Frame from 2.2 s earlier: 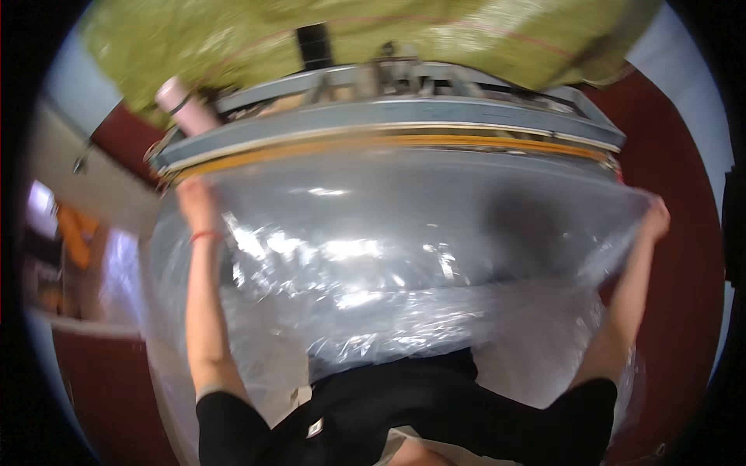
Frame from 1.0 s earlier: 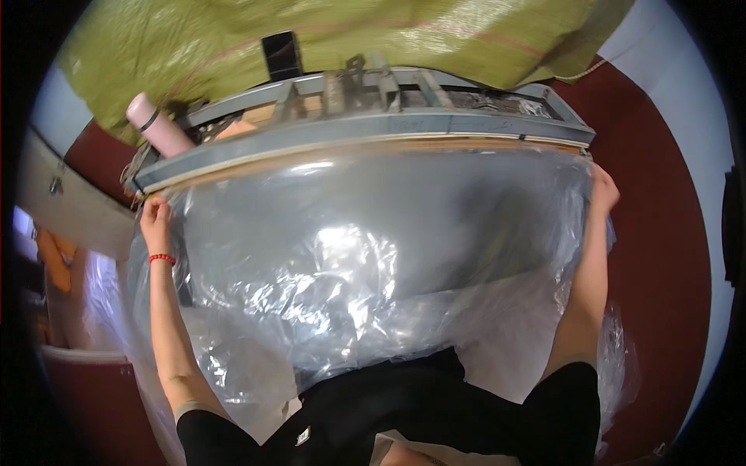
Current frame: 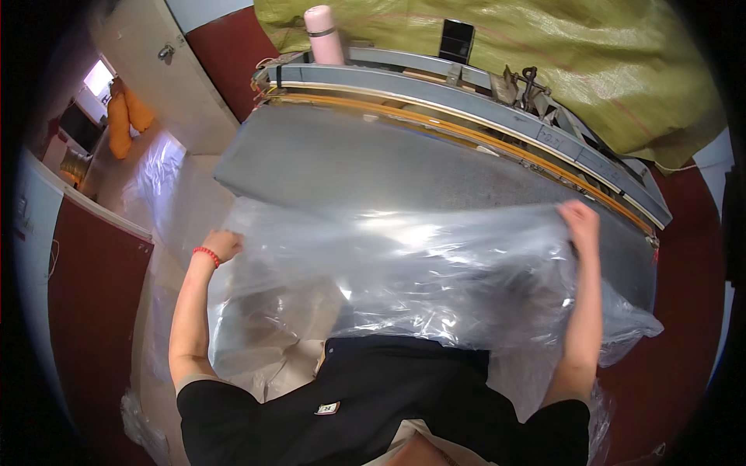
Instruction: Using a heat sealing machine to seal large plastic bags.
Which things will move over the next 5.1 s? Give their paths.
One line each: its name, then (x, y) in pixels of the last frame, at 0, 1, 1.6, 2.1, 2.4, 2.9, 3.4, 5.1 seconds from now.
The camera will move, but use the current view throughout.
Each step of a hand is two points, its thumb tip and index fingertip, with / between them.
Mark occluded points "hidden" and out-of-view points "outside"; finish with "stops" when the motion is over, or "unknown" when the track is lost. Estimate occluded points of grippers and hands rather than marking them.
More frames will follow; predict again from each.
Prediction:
large clear plastic bag: (414, 274) (517, 276) (520, 293) (552, 295) (484, 282) (443, 280) (457, 276) (492, 251)
left hand: (238, 246)/(236, 244) (273, 119)/(259, 112) (619, 307)/(620, 292) (531, 239)/(560, 218) (383, 212)/(370, 178) (389, 193)/(394, 161) (387, 173)/(382, 158) (333, 114)/(333, 127)
right hand: (564, 211)/(565, 213) (657, 308)/(657, 311) (655, 296)/(653, 299) (658, 303)/(657, 306) (658, 297)/(656, 301) (655, 295)/(657, 299) (667, 306)/(666, 306) (661, 276)/(661, 279)

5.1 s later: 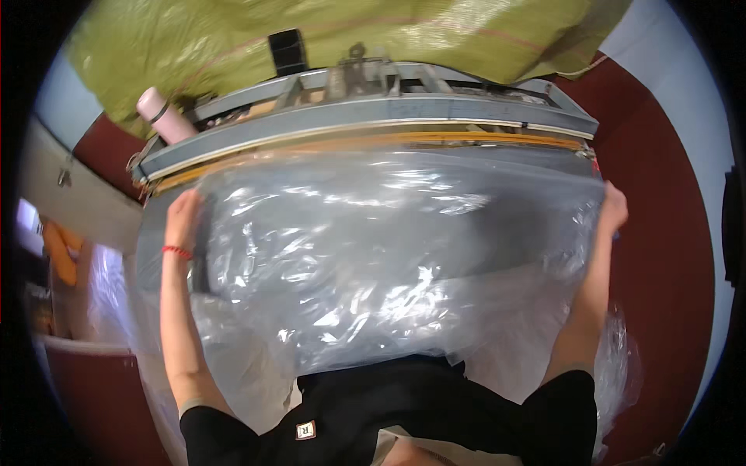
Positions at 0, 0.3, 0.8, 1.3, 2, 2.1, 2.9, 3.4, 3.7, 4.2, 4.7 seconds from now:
large clear plastic bag: (390, 256) (358, 287) (313, 325) (321, 291) (334, 278) (354, 265) (470, 275) (401, 294) (347, 303) (347, 279) (347, 275)
left hand: (196, 189)/(203, 199) (251, 205)/(252, 208) (256, 238)/(246, 240) (182, 276)/(184, 273) (171, 219)/(157, 210) (166, 218)/(155, 207) (579, 252)/(577, 253) (269, 347)/(272, 344) (121, 294)/(120, 294) (227, 246)/(214, 219) (219, 205)/(210, 205)
right hand: (609, 187)/(611, 188) (552, 146)/(556, 132) (277, 243)/(271, 237) (452, 148)/(450, 142) (617, 210)/(619, 213) (614, 209)/(616, 207) (602, 196)/(602, 203) (606, 196)/(607, 200) (603, 193)/(605, 199) (606, 195)/(608, 199) (628, 203)/(623, 202)

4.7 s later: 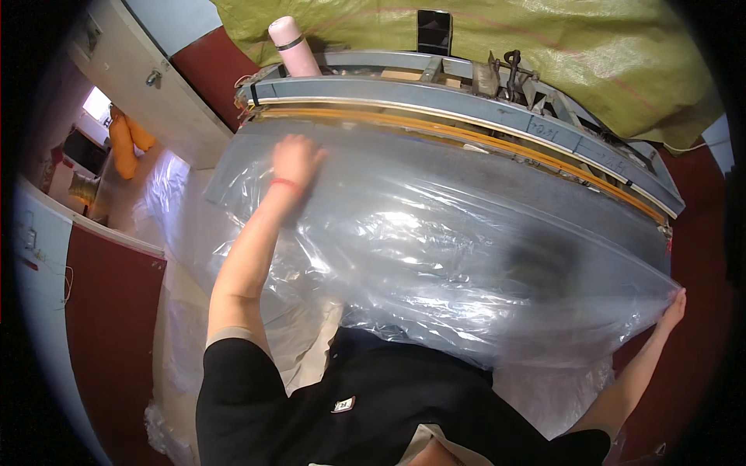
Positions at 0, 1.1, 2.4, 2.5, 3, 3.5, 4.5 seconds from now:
large clear plastic bag: (425, 262) (489, 240) (413, 266) (413, 266) (419, 278) (442, 278) (454, 267)
left hand: (323, 153)/(312, 150) (284, 109)/(285, 121) (256, 190)/(248, 175) (259, 185)/(253, 169) (280, 207)/(270, 182) (306, 215)/(303, 201) (346, 172)/(344, 167)
right hand: (682, 289)/(677, 286) (660, 219)/(658, 224) (517, 222)/(520, 203) (468, 225)/(468, 199) (547, 218)/(546, 218) (636, 260)/(637, 264) (636, 261)/(637, 267)

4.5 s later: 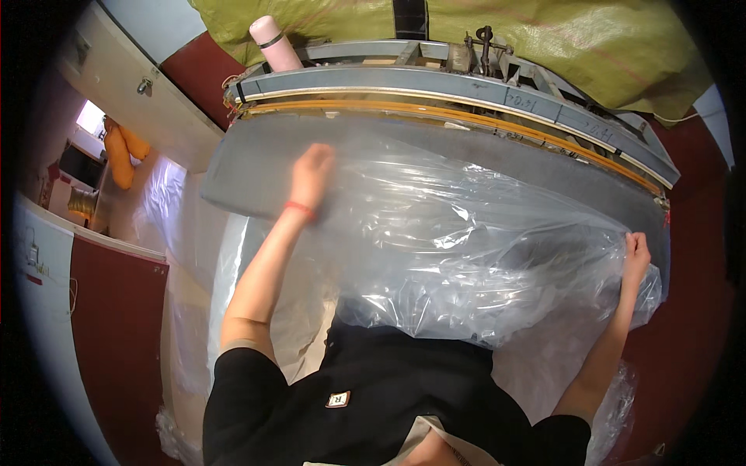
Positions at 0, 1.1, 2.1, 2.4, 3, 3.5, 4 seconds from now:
large clear plastic bag: (443, 245) (459, 225) (448, 231) (428, 255) (413, 268) (361, 244) (373, 227)
left hand: (332, 157)/(331, 154) (322, 104)/(322, 109) (318, 161)/(313, 160) (370, 175)/(370, 172) (386, 201)/(371, 177) (179, 202)/(178, 204) (256, 149)/(239, 137)
right hand: (632, 234)/(634, 241) (625, 181)/(623, 184) (618, 236)/(618, 245) (562, 341)/(566, 335) (433, 145)/(427, 148) (648, 198)/(642, 196) (663, 246)/(663, 255)

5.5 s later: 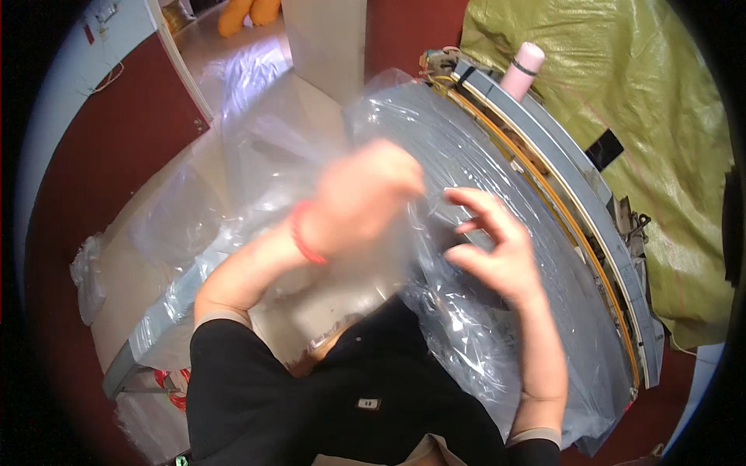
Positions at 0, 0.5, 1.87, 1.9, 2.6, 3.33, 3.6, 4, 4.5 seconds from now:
large clear plastic bag: (431, 245) (469, 262) (546, 348) (550, 350) (546, 368) (546, 369) (543, 379) (540, 394) (529, 380)
left hand: (401, 187)/(416, 186) (382, 288)/(407, 237) (561, 259)/(584, 225) (568, 262)/(588, 233) (621, 303)/(619, 299) (605, 327)/(603, 325) (575, 344)/(575, 345) (560, 345)/(556, 344) (565, 340)/(570, 340)
right hand: (456, 246)/(459, 199) (627, 258)/(612, 257) (563, 403)/(580, 379) (560, 408)/(576, 385) (584, 338)/(605, 329) (606, 338)/(615, 331) (607, 361)/(606, 364) (604, 420)/(603, 426) (606, 418)/(605, 422)

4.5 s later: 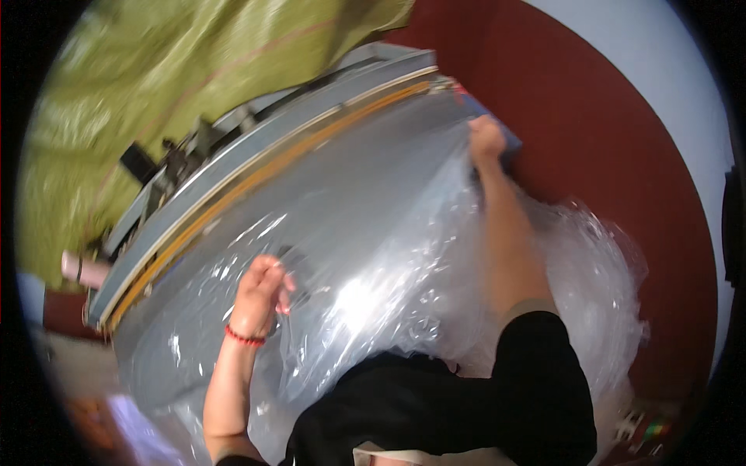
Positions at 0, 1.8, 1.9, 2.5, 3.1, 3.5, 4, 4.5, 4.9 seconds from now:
large clear plastic bag: (356, 291) (287, 308) (284, 295) (276, 276) (266, 306) (248, 339) (315, 303) stops
left hand: (285, 277)/(287, 267) (151, 307)/(148, 308) (122, 312)/(127, 313) (122, 304)/(127, 308) (120, 330)/(117, 328) (146, 362)/(144, 363) (184, 349)/(165, 338) (172, 335)/(170, 330) (214, 353)/(208, 349)
right hand: (474, 125)/(481, 125) (517, 101)/(512, 99) (463, 86)/(461, 87) (420, 91)/(426, 92) (336, 98)/(348, 85) (285, 193)/(291, 192) (467, 129)/(475, 132) stops

